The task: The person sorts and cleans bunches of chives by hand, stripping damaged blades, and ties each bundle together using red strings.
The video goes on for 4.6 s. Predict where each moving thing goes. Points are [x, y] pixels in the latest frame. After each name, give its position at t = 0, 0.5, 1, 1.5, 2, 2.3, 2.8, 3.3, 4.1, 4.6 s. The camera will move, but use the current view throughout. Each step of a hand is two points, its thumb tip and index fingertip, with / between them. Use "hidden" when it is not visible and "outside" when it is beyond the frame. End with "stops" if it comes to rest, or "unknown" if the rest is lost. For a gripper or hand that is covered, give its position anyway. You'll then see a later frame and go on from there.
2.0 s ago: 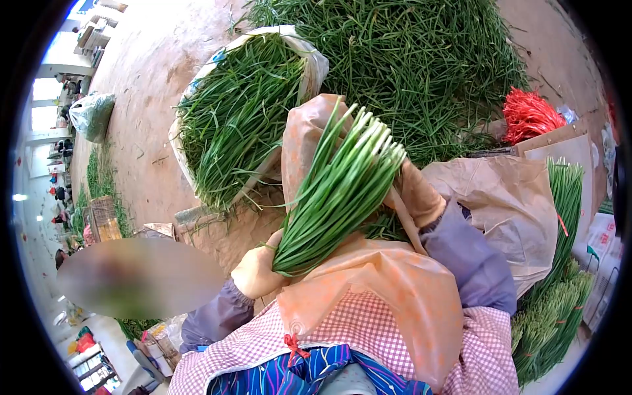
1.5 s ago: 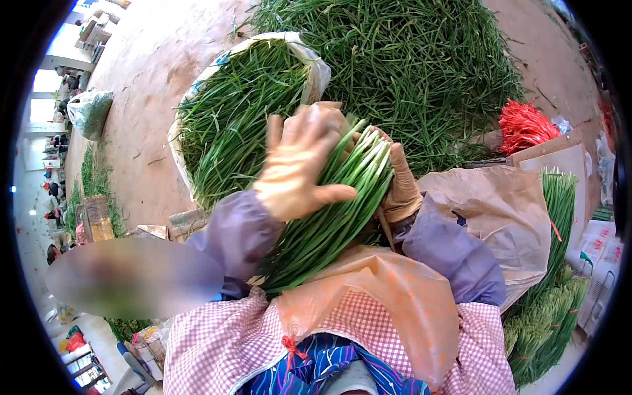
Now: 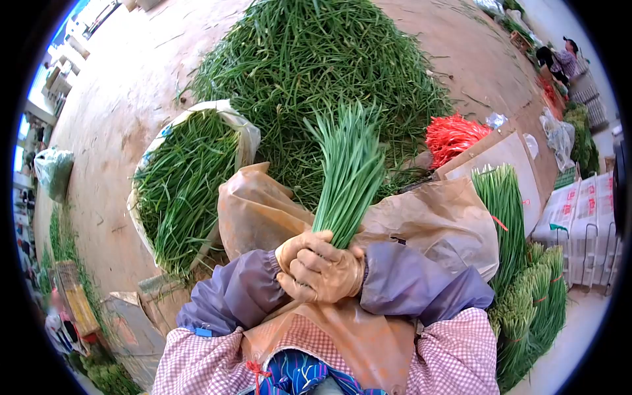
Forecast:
handful of green chives: [346, 193] [372, 184] [378, 189] [339, 183] [341, 185] [339, 188] [342, 198] [394, 208] [523, 202] [520, 211]
left hand: [315, 237]/[312, 239] [345, 247]/[360, 242] [331, 277]/[356, 260] [282, 277]/[316, 264] [276, 282]/[312, 270] [272, 286]/[309, 276] [284, 286]/[312, 272] [328, 297]/[342, 286] [490, 219]/[492, 211] [486, 217]/[485, 214]
right hand: [342, 305]/[347, 298] [357, 278]/[337, 260] [429, 184]/[433, 173] [482, 172]/[480, 165] [432, 177]/[435, 172] [464, 162]/[452, 163] [452, 161]/[446, 170] [331, 256]/[314, 232] [513, 218]/[535, 206] [499, 222]/[526, 209]

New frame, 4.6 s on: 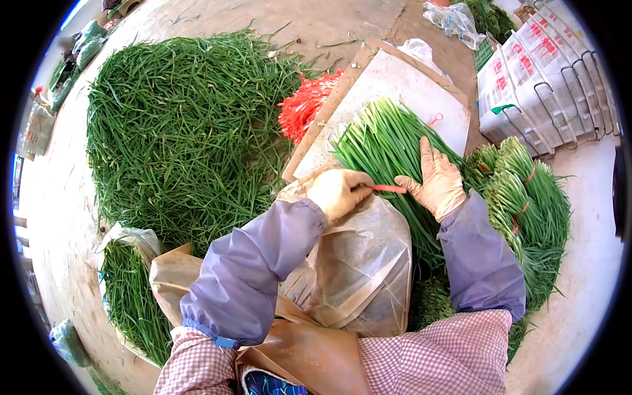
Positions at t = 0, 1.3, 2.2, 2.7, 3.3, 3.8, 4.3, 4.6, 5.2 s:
large bundle of green chives: [395, 163] [395, 163] [395, 163] [395, 163] [395, 163] [395, 163] [395, 163] [384, 155] [382, 166]
red tying string: [388, 189] [399, 191] [347, 185] [347, 185] [347, 185] [353, 185] [316, 176] [386, 209] [397, 150]
left hand: [369, 190]/[370, 184] [394, 161]/[385, 144] [309, 192]/[300, 198] [286, 151]/[282, 132] [240, 142]/[234, 119] [349, 185]/[353, 176] [308, 174]/[309, 172] [358, 195]/[366, 181] [384, 162]/[379, 161]
right hand: [395, 182]/[429, 138] [404, 162]/[412, 142] [397, 167]/[409, 142] [397, 165]/[407, 141] [395, 167]/[408, 141] [447, 123]/[449, 122] [415, 118]/[422, 119] [415, 127]/[415, 132] [393, 143]/[393, 143]

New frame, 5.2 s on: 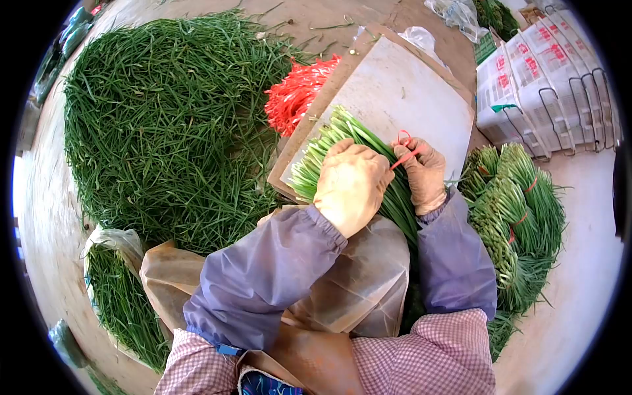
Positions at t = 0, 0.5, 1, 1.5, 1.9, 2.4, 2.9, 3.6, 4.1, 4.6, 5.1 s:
large bundle of green chives: [387, 183] [391, 187] [388, 185] [376, 185] [371, 185] [354, 177] [361, 181] [379, 182] [393, 174] stops
red tying string: [402, 158] [397, 154] [399, 157] [388, 166] [375, 172] [375, 167] [377, 167] [380, 166] [374, 180] [382, 173] [382, 173]
left hand: [387, 174]/[381, 173] [383, 170]/[380, 171] [385, 167]/[381, 166] [376, 183]/[373, 153] [368, 197]/[354, 151] [283, 109]/[301, 101] [273, 89]/[301, 84] [359, 203]/[377, 147] [360, 193]/[367, 135] [324, 149]/[319, 142] [324, 147]/[319, 140]
right hand: [396, 148]/[396, 147] [395, 144]/[396, 146] [404, 154]/[395, 148] [391, 155]/[395, 150] [379, 162]/[383, 162] [393, 142]/[386, 151] [389, 145]/[382, 153] [392, 142]/[398, 141] [395, 224]/[389, 233] [391, 207]/[386, 217] [391, 207]/[386, 218]

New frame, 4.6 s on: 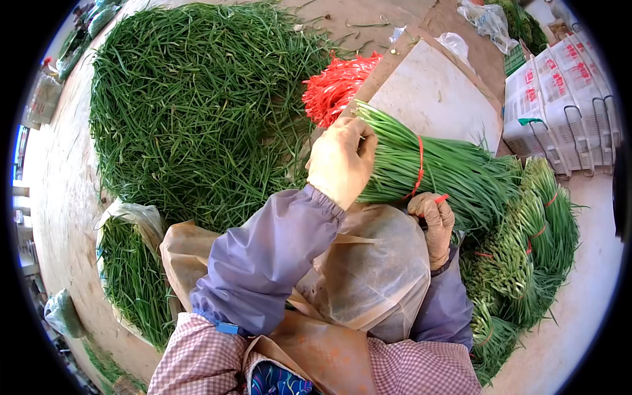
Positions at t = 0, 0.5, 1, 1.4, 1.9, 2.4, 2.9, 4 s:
large bundle of green chives: [430, 170] [430, 170] [430, 172] [430, 171] [442, 167] [436, 170] [435, 168] [415, 164]
red tying string: [421, 170] [420, 170] [419, 172] [420, 171] [428, 197] [409, 188] [408, 175] [397, 184]
left hand: [369, 140]/[365, 133] [366, 138]/[362, 132] [369, 141]/[362, 134] [358, 141]/[356, 135] [403, 189]/[439, 145] [401, 187]/[424, 128] [409, 201]/[424, 139] [400, 180]/[401, 111]
right hand: [427, 203]/[420, 212] [426, 203]/[420, 214] [425, 203]/[418, 212] [428, 201]/[419, 210] [478, 189]/[455, 199] [416, 208]/[411, 220] [408, 191]/[408, 182] [381, 205]/[374, 204]

